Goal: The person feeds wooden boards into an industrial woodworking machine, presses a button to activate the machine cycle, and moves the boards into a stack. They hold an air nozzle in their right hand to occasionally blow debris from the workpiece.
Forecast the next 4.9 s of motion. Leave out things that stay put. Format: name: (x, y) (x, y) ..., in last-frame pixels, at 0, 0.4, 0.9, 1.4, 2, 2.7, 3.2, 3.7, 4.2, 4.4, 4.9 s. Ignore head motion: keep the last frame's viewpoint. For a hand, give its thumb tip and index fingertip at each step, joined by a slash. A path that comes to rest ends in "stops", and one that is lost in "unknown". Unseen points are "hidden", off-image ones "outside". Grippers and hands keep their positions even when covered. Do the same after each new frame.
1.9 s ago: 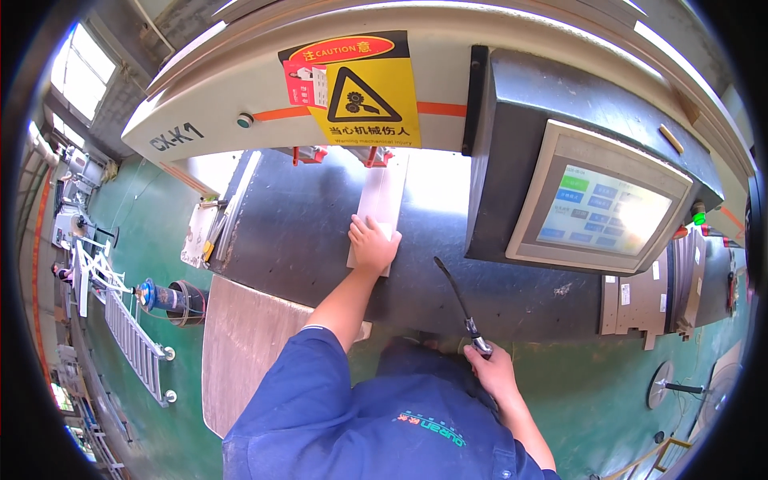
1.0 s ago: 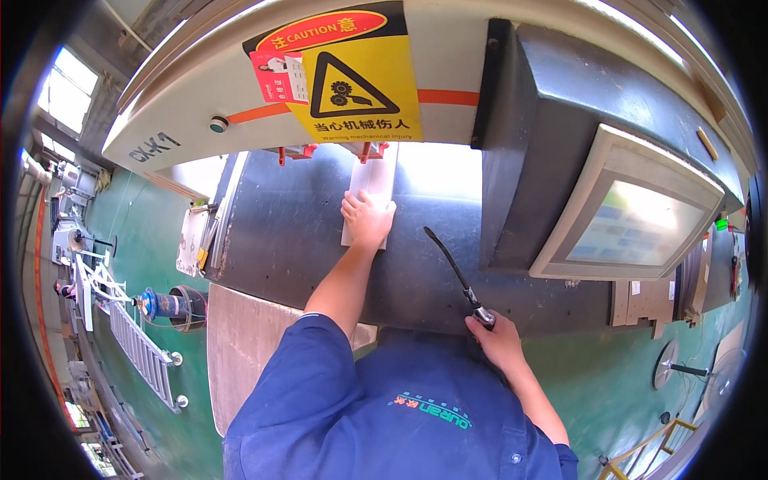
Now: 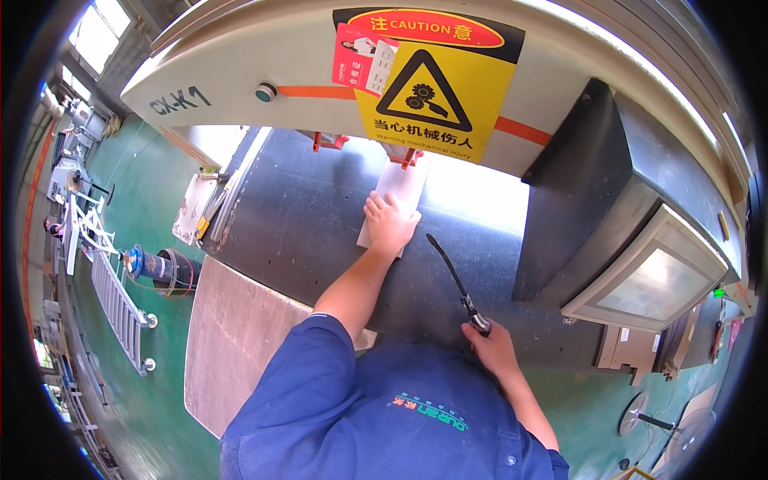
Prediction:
left hand: (414, 211)/(385, 194) (415, 212)/(386, 195) (409, 210)/(381, 192) (410, 209)/(381, 190) (414, 211)/(385, 192) (304, 123)/(266, 94) (292, 123)/(268, 89) (298, 130)/(274, 90) (291, 131)/(265, 93) (287, 122)/(277, 81) (408, 210)/(396, 184)

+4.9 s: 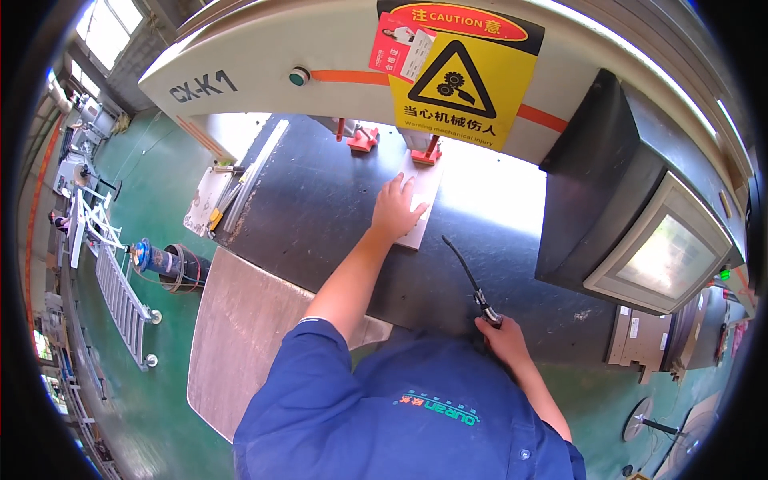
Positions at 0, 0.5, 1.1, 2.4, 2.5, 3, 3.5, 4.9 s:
air blow gun with long black nozzle: (482, 301) (483, 303) (475, 308) (480, 343) (477, 343) (475, 349) (474, 348) (470, 341)
right hand: (478, 320)/(486, 331) (478, 319)/(485, 331) (470, 324)/(475, 334) (472, 358)/(474, 366) (470, 359)/(473, 367) (468, 364)/(471, 373) (467, 361)/(469, 371) (464, 355)/(467, 366)

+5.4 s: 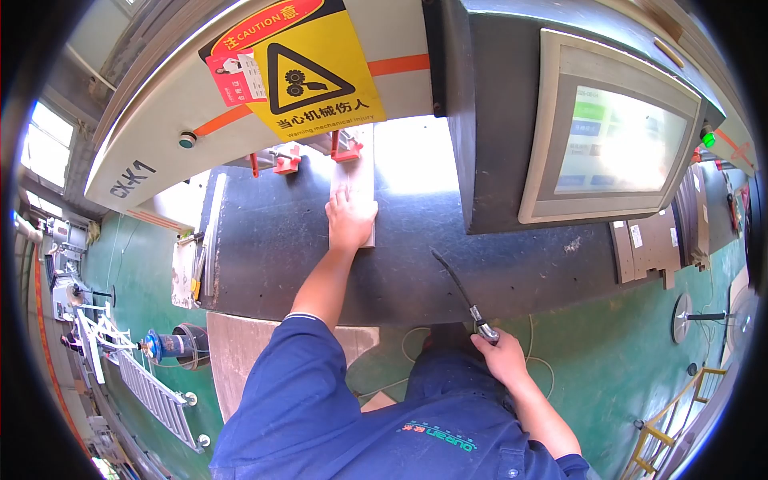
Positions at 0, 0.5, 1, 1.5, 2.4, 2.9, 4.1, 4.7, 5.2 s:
air blow gun with long black nozzle: (479, 319) (496, 327) (508, 348) (527, 355) (545, 339) (565, 344) (637, 372) (640, 361) (633, 354)
light brown drilled board with white label: (353, 190) (363, 196) (442, 235) (445, 234) (508, 256) (592, 259) (701, 213) stops
light brown drilled board: hidden hidden (420, 222) (429, 220) (481, 245) (560, 268) (681, 194) hidden hidden
narrow brown board with white label: (623, 250) (623, 250) (623, 250) (623, 250) (623, 250) (623, 250) (623, 250) (623, 250) (644, 227)
left hand: (372, 204)/(353, 185) (381, 226)/(362, 200) (430, 232)/(409, 209) (456, 248)/(417, 206) (493, 198)/(501, 217) (571, 249)/(572, 271) (691, 217)/(678, 181) (684, 201)/(671, 177) (597, 225)/(581, 201)
right hand: (474, 336)/(483, 344) (491, 345)/(497, 353) (502, 367)/(503, 372) (516, 373)/(514, 378) (536, 354)/(530, 366) (555, 356)/(547, 368) (630, 375)/(624, 381) (635, 366)/(629, 373) (628, 362)/(623, 371)

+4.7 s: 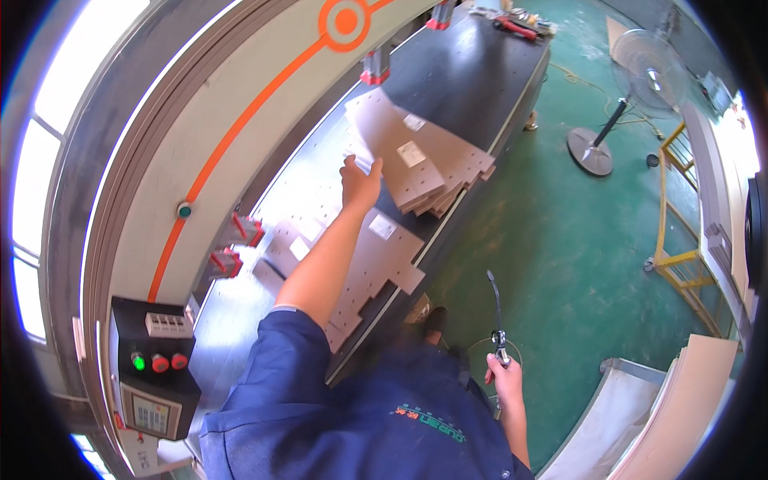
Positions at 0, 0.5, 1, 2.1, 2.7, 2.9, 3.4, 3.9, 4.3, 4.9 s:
air blow gun with long black nozzle: (499, 340) (471, 350) (456, 379) (399, 410) (416, 410) (420, 408) (421, 401) (416, 393) (417, 389) (420, 387)
narrow brown board with white label: (282, 264) (291, 312) (285, 328) (267, 339) (272, 332) (272, 330) (278, 324) (278, 322) stops
narrow brown board with white label: (302, 252) (302, 252) (305, 305) stops
left hand: (379, 161)/(350, 158) (320, 298)/(296, 295) (318, 303)/(285, 304) (310, 323)/(288, 317) (309, 319)/(281, 310) (308, 320)/(278, 309) (311, 321)/(283, 312) stops
right hand: (490, 354)/(490, 364) (467, 365)/(474, 373) (454, 394)/(461, 400) (395, 424)/(403, 430) (410, 423)/(414, 428) (413, 421)/(419, 429) (414, 415)/(421, 423) (410, 408)/(419, 416) (412, 403)/(420, 411) (415, 401)/(424, 409)

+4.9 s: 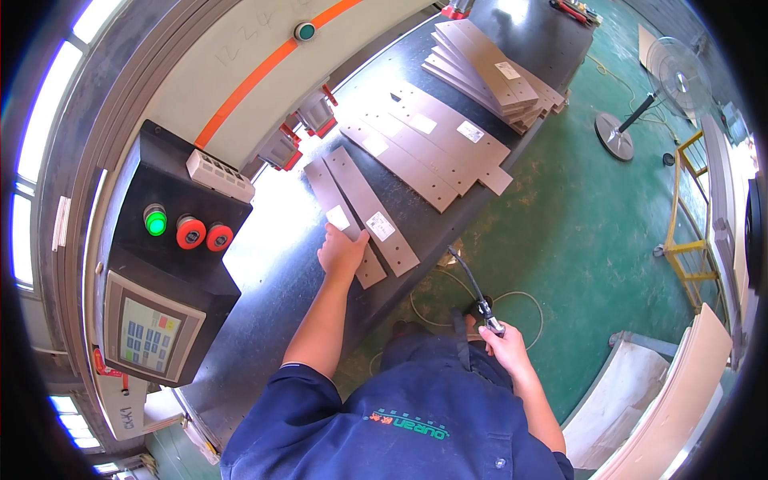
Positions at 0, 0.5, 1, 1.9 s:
air blow gun with long black nozzle: (486, 312) (483, 312) (491, 309) (518, 308)
left hand: (367, 234)/(329, 228) (366, 229)/(333, 227) (438, 204)/(425, 199) (491, 179)/(494, 184)
right hand: (481, 329)/(487, 340) (479, 328)/(484, 337) (485, 326)/(489, 335) (512, 324)/(514, 335)

